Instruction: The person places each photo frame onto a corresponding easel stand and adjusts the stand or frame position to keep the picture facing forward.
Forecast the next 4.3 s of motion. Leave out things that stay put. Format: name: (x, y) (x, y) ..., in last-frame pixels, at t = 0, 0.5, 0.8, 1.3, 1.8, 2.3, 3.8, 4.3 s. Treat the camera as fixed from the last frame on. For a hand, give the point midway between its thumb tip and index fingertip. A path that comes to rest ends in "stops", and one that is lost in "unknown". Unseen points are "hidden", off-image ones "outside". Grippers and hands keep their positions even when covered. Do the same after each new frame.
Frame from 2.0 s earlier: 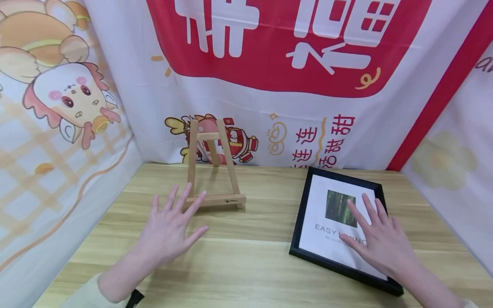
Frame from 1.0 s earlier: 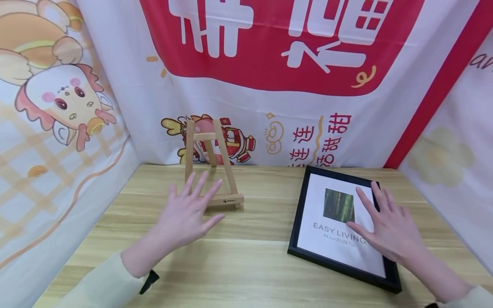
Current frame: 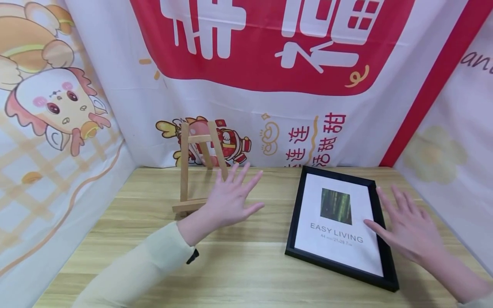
black photo frame: (337, 222) (337, 222) (337, 222) (337, 222) (338, 222) (337, 222) (327, 194) (301, 184)
left hand: (260, 187) (278, 190) (287, 190) (297, 201) (296, 209) (295, 211) (278, 194) (253, 189)
right hand: (366, 203) (377, 209) (381, 213) (378, 224) (378, 229) (374, 230) (370, 206) (344, 197)

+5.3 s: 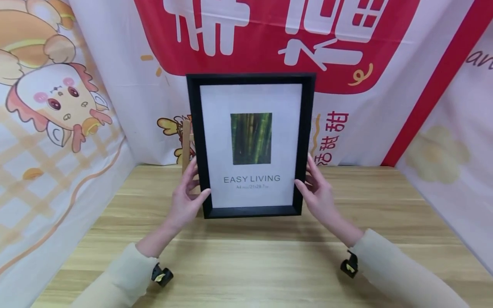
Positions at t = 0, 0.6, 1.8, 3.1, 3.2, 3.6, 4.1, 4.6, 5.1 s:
black photo frame: (252, 155) (220, 140) (200, 143) (201, 145) (201, 145) (202, 146) (202, 146) (202, 145) (214, 145)
wooden easel stand: (203, 168) (203, 168) (203, 168) (203, 168) (203, 168) (203, 168) (206, 169) (205, 169) (218, 169)
left hand: (201, 172) (170, 162) (154, 160) (156, 163) (157, 164) (161, 187) (164, 193) (165, 192) (177, 192)
right hand: (297, 167) (267, 151) (242, 150) (241, 152) (243, 153) (245, 174) (242, 184) (242, 183) (254, 184)

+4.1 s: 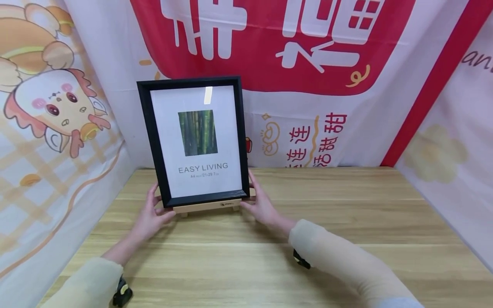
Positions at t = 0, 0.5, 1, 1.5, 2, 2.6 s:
black photo frame: (201, 149) (201, 149) (213, 148) (232, 147) (250, 148) (266, 149)
wooden easel stand: (205, 172) (204, 172) (217, 171) (234, 171) (252, 171) (266, 174)
left hand: (163, 196) (164, 196) (177, 196) (194, 194) (211, 193) (223, 192)
right hand: (241, 186) (241, 186) (253, 186) (270, 186) (287, 189) (301, 193)

